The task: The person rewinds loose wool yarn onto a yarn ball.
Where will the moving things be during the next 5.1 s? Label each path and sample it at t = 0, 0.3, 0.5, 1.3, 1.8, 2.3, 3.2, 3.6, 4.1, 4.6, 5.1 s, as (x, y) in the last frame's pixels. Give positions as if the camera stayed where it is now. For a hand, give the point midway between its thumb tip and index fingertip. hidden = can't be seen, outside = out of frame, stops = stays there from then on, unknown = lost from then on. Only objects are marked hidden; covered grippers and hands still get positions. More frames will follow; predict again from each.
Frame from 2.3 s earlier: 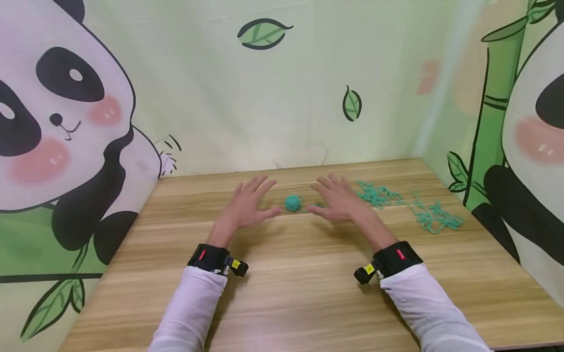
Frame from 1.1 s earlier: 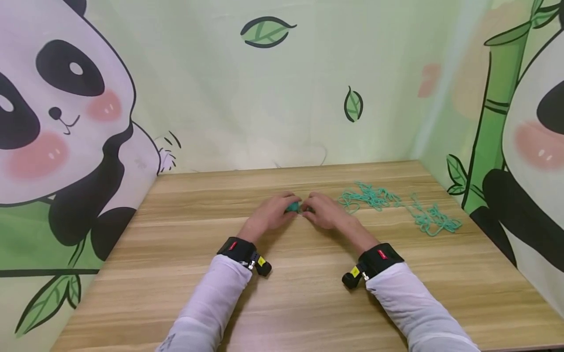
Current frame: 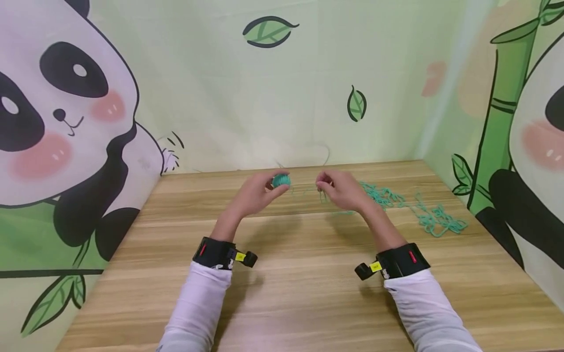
teal yarn ball: (281, 182) (277, 167) (273, 161) (268, 154) (265, 154) (265, 155) (277, 159) (276, 158) (273, 155) (272, 152) (277, 157)
left hand: (286, 181) (280, 167) (276, 159) (270, 151) (269, 151) (273, 157) (275, 161) (273, 161) (271, 157) (268, 153) (272, 158)
right hand: (311, 185) (312, 174) (315, 168) (299, 175) (271, 178) (282, 174) (302, 162) (302, 162) (299, 162) (285, 181) (281, 186)

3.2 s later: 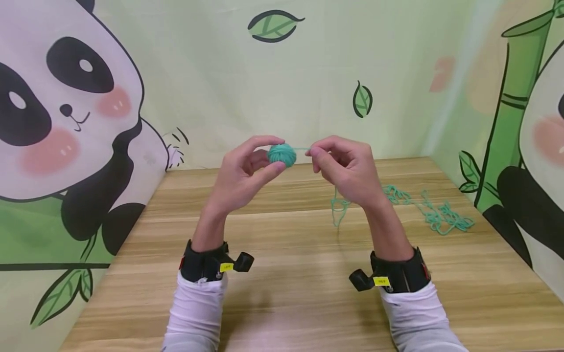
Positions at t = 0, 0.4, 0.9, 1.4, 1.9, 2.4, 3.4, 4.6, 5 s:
teal yarn ball: (282, 155) (281, 154) (278, 151) (277, 148) (282, 153) (285, 158) (291, 164) (281, 148) (285, 153)
loose teal yarn: (390, 196) (390, 196) (389, 196) (383, 194) (381, 195) (389, 196) (384, 195) stops
right hand: (307, 158) (308, 159) (305, 158) (290, 177) (286, 183) (305, 161) (297, 159) (280, 181) (287, 176)

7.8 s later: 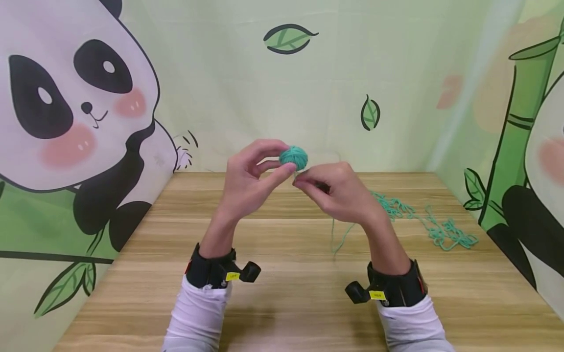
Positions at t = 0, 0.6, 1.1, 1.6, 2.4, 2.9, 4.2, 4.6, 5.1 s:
teal yarn ball: (293, 159) (297, 160) (303, 172) (310, 185) (312, 184) (305, 171) (301, 161) (304, 167) (311, 180)
loose teal yarn: (392, 207) (395, 206) (402, 207) (402, 206) (401, 207) (393, 207) (400, 207) stops
left hand: (287, 162) (292, 164) (298, 173) (302, 185) (302, 185) (296, 172) (294, 165) (297, 171) (303, 181)
right hand: (293, 188) (298, 193) (306, 179) (307, 174) (309, 171) (303, 174) (301, 187) (310, 176) (310, 173)

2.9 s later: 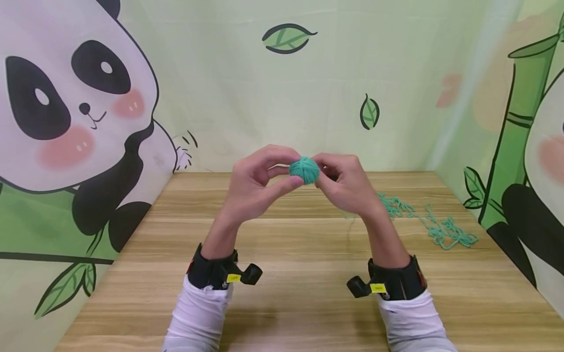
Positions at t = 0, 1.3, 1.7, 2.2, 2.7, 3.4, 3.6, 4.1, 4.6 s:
teal yarn ball: (304, 171) (300, 161) (304, 167) (311, 179) (312, 186) (312, 185) (308, 177) (297, 163) (297, 162)
left hand: (296, 172) (293, 165) (297, 171) (302, 181) (303, 187) (301, 185) (298, 179) (289, 165) (290, 166)
right hand: (302, 174) (301, 187) (309, 176) (309, 173) (311, 170) (303, 172) (301, 178) (298, 188) (300, 185)

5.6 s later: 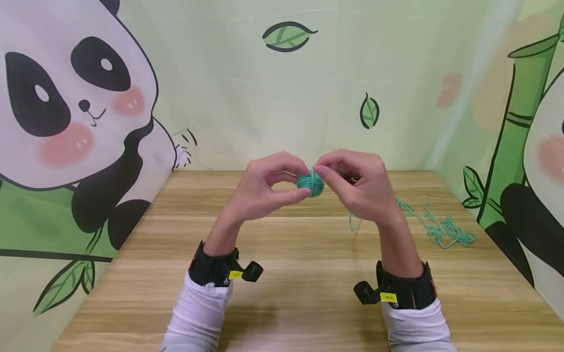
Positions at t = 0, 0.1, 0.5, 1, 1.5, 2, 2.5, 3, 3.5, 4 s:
teal yarn ball: (310, 184) (311, 185) (312, 189) (312, 187) (309, 179) (299, 165) (297, 161) (299, 163) (303, 170) (310, 183)
left hand: (302, 185) (303, 186) (302, 189) (302, 187) (299, 181) (290, 167) (289, 164) (293, 166) (297, 173) (301, 184)
right hand: (311, 172) (311, 171) (310, 169) (306, 169) (303, 172) (302, 188) (298, 187) (303, 183) (309, 175) (313, 170)

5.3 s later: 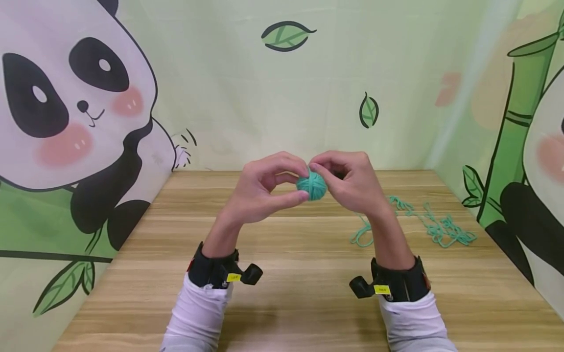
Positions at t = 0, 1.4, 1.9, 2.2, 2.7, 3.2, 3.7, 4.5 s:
teal yarn ball: (312, 186) (299, 160) (302, 165) (305, 173) (312, 184) (312, 187) (312, 188) (300, 165)
left hand: (301, 186) (291, 164) (296, 170) (299, 176) (303, 186) (302, 188) (301, 189) (290, 167)
right hand: (304, 171) (299, 184) (303, 180) (308, 175) (310, 170) (309, 170) (308, 169) (303, 185)

